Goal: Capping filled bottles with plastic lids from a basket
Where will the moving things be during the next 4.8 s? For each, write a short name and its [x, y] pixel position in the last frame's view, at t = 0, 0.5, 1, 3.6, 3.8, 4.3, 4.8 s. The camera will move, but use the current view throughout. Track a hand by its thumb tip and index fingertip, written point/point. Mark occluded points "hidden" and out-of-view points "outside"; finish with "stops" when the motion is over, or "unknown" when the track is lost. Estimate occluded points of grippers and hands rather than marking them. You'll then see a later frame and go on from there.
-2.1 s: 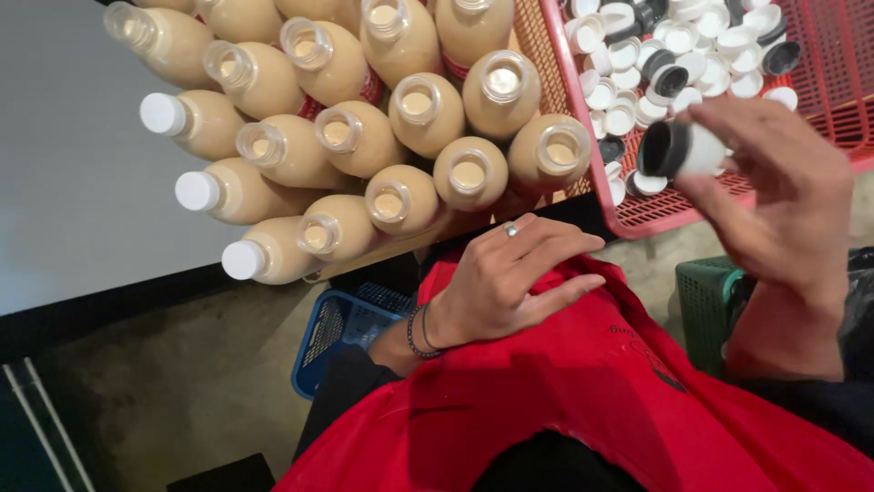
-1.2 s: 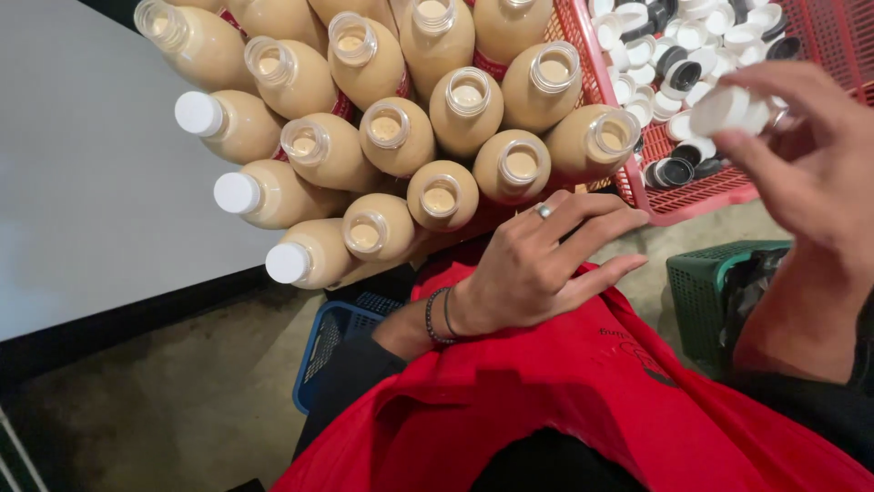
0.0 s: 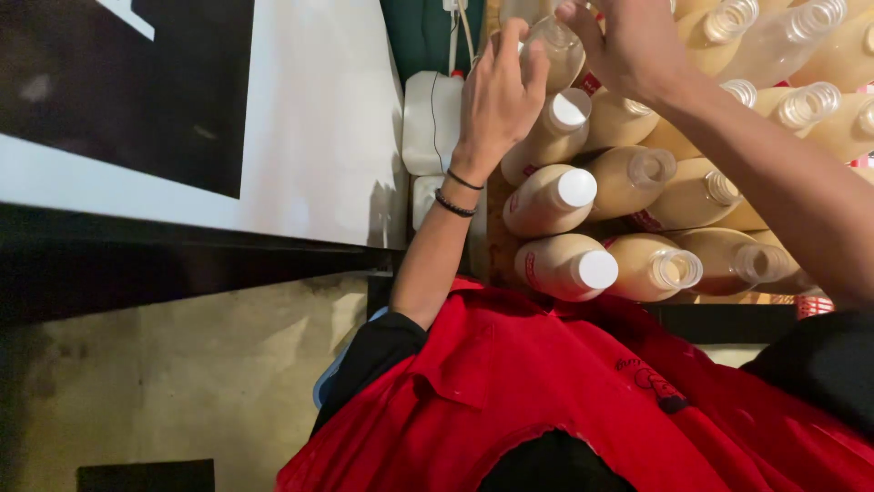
left hand: [532, 57]/[530, 43] [512, 64]/[533, 20] [507, 67]/[535, 30] outside outside outside [749, 360]/[751, 314]
right hand: [568, 8]/[593, 17] [571, 44]/[553, 9] [596, 24]/[589, 21] outside outside outside outside

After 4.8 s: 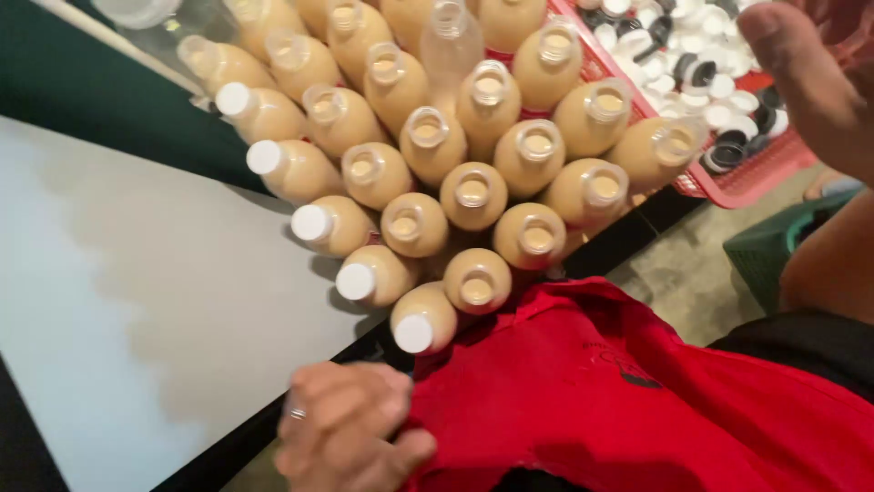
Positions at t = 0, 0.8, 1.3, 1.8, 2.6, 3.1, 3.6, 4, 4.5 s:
white plastic cap: hidden hidden [855, 122] [768, 293] [145, 146] [175, 47] [178, 52] [190, 49] [204, 46]
left hand: [430, 440]/[401, 406] [820, 229]/[811, 204] [782, 274]/[766, 229] [344, 402]/[324, 369] [182, 143]/[181, 114] [225, 60]/[192, 31] [230, 70]/[199, 43] [200, 70]/[192, 59] [236, 67]/[194, 41]
right hand: [763, 15]/[780, 51] [666, 142]/[660, 119] [760, 163]/[795, 90] [780, 290]/[742, 259] [208, 134]/[177, 102] [214, 55]/[182, 24] [177, 62]/[239, 24] [238, 36]/[231, 23] [224, 52]/[259, 33]

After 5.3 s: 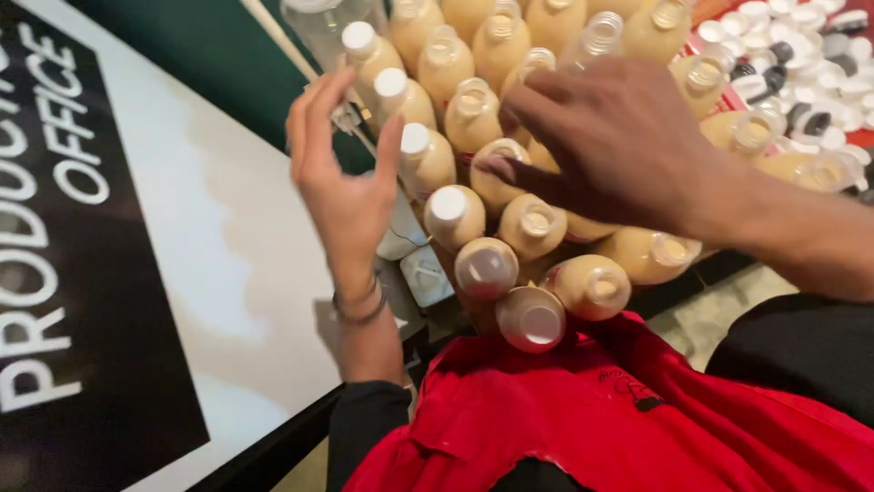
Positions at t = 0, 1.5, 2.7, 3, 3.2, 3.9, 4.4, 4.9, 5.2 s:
white plastic cap: hidden [795, 154] [777, 270] [617, 294] [611, 295] hidden hidden hidden hidden
left hand: [391, 113]/[354, 79] outside [695, 320]/[673, 297] [612, 325]/[577, 295] [610, 322]/[580, 282] [593, 301]/[580, 280] [614, 314]/[575, 289] [607, 315]/[578, 285] [586, 310]/[571, 302]
right hand: [481, 159]/[526, 131] [806, 166]/[777, 141] [761, 285]/[769, 231] [617, 303]/[616, 268] [627, 305]/[602, 269] [633, 282]/[606, 274] [604, 283]/[591, 275] [614, 306]/[613, 285] [608, 283]/[598, 283]

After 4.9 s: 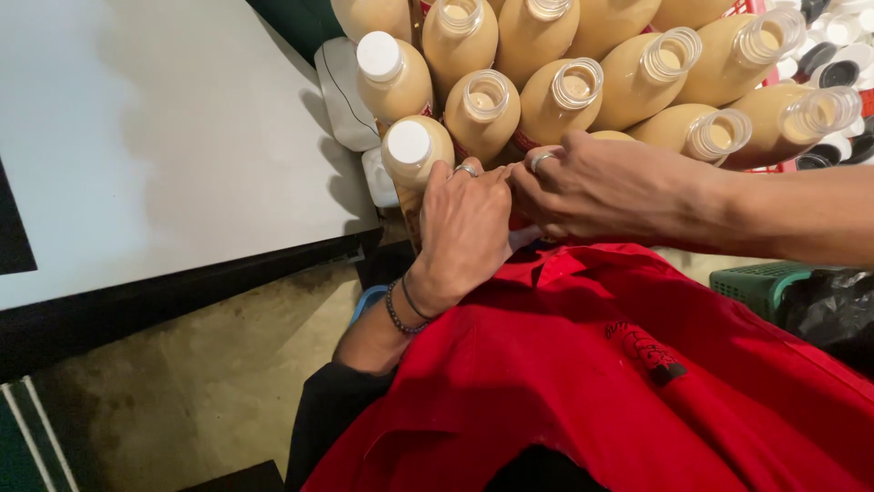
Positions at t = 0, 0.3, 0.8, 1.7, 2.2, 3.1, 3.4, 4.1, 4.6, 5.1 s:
white plastic cap: hidden hidden hidden hidden hidden outside outside [614, 174] [495, 86] [496, 89]
left hand: [537, 227]/[515, 188] [518, 218]/[504, 207] [521, 234]/[506, 195] [619, 224]/[588, 187] [844, 279]/[833, 255] outside/[860, 223] outside [519, 221]/[497, 204] [488, 131]/[463, 81] [453, 109]/[460, 93]
right hand: [544, 217]/[552, 195] [543, 186]/[534, 188] [550, 188]/[568, 181] [635, 233]/[685, 203] [870, 189]/outside outside outside [610, 221]/[634, 143] [500, 113]/[494, 60] [526, 95]/[538, 71]

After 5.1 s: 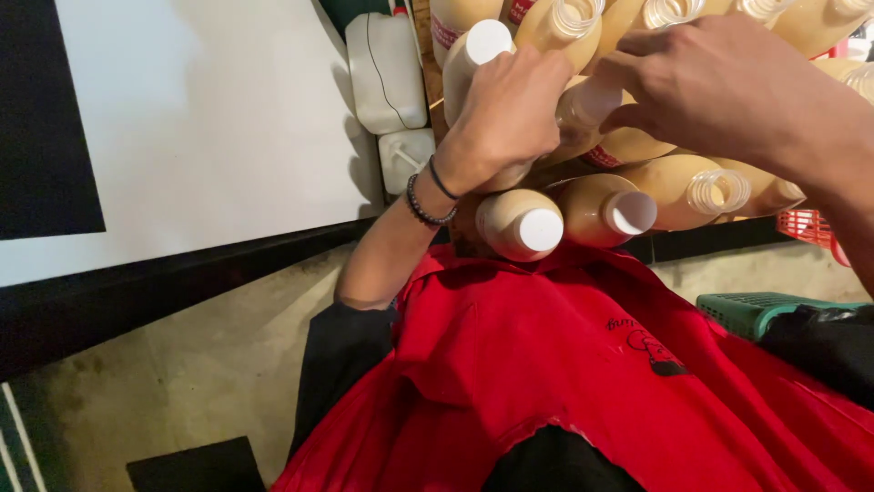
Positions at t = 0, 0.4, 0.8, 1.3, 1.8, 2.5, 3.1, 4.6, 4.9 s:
left hand: [535, 111]/[547, 96] [538, 110]/[549, 90] [552, 126]/[546, 100] [544, 125]/[547, 118] [578, 131]/[556, 118] outside outside [659, 181]/[639, 146] [573, 53]/outside
right hand: [627, 110]/[644, 87] [620, 114]/[588, 83] [603, 134]/[637, 77] [650, 103]/[599, 80] [576, 129]/[622, 70] outside [842, 158]/[850, 129] [851, 120]/[849, 130] [634, 50]/outside

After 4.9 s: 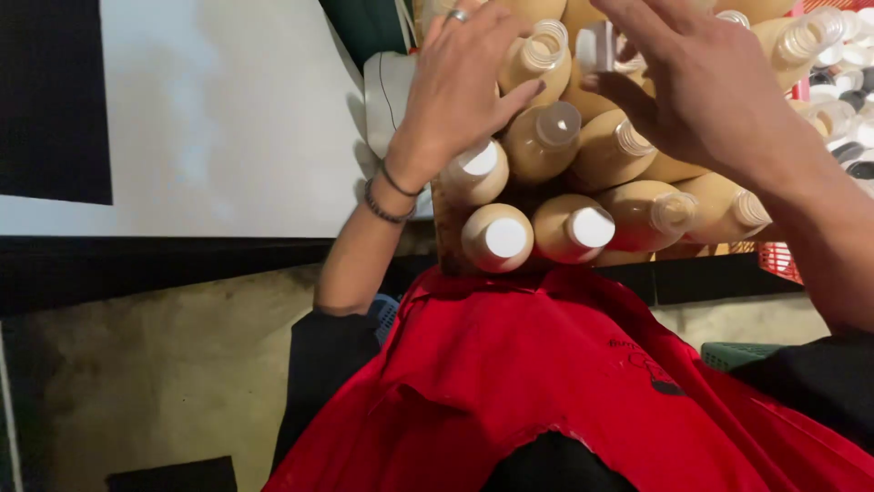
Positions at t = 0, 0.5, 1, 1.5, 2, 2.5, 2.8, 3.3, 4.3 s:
white plastic cap: [594, 49] [550, 40] [547, 39] [549, 41] [551, 49] [549, 35] stops
left hand: [542, 86]/[532, 35] [513, 58]/[516, 45] [515, 58]/[522, 44] [507, 61]/[511, 49] [513, 70]/[513, 56] [524, 67]/[512, 47] [513, 69]/[508, 56] [508, 73]/[503, 61] [520, 78]/[507, 62]
right hand: [591, 85]/[608, 16] [557, 51]/[543, 36] [558, 55]/[572, 42] [548, 55]/[581, 40] [549, 66]/[578, 28] [538, 59]/[590, 30] [556, 39]/[586, 36] [567, 34]/[574, 40] [567, 34]/[575, 52]

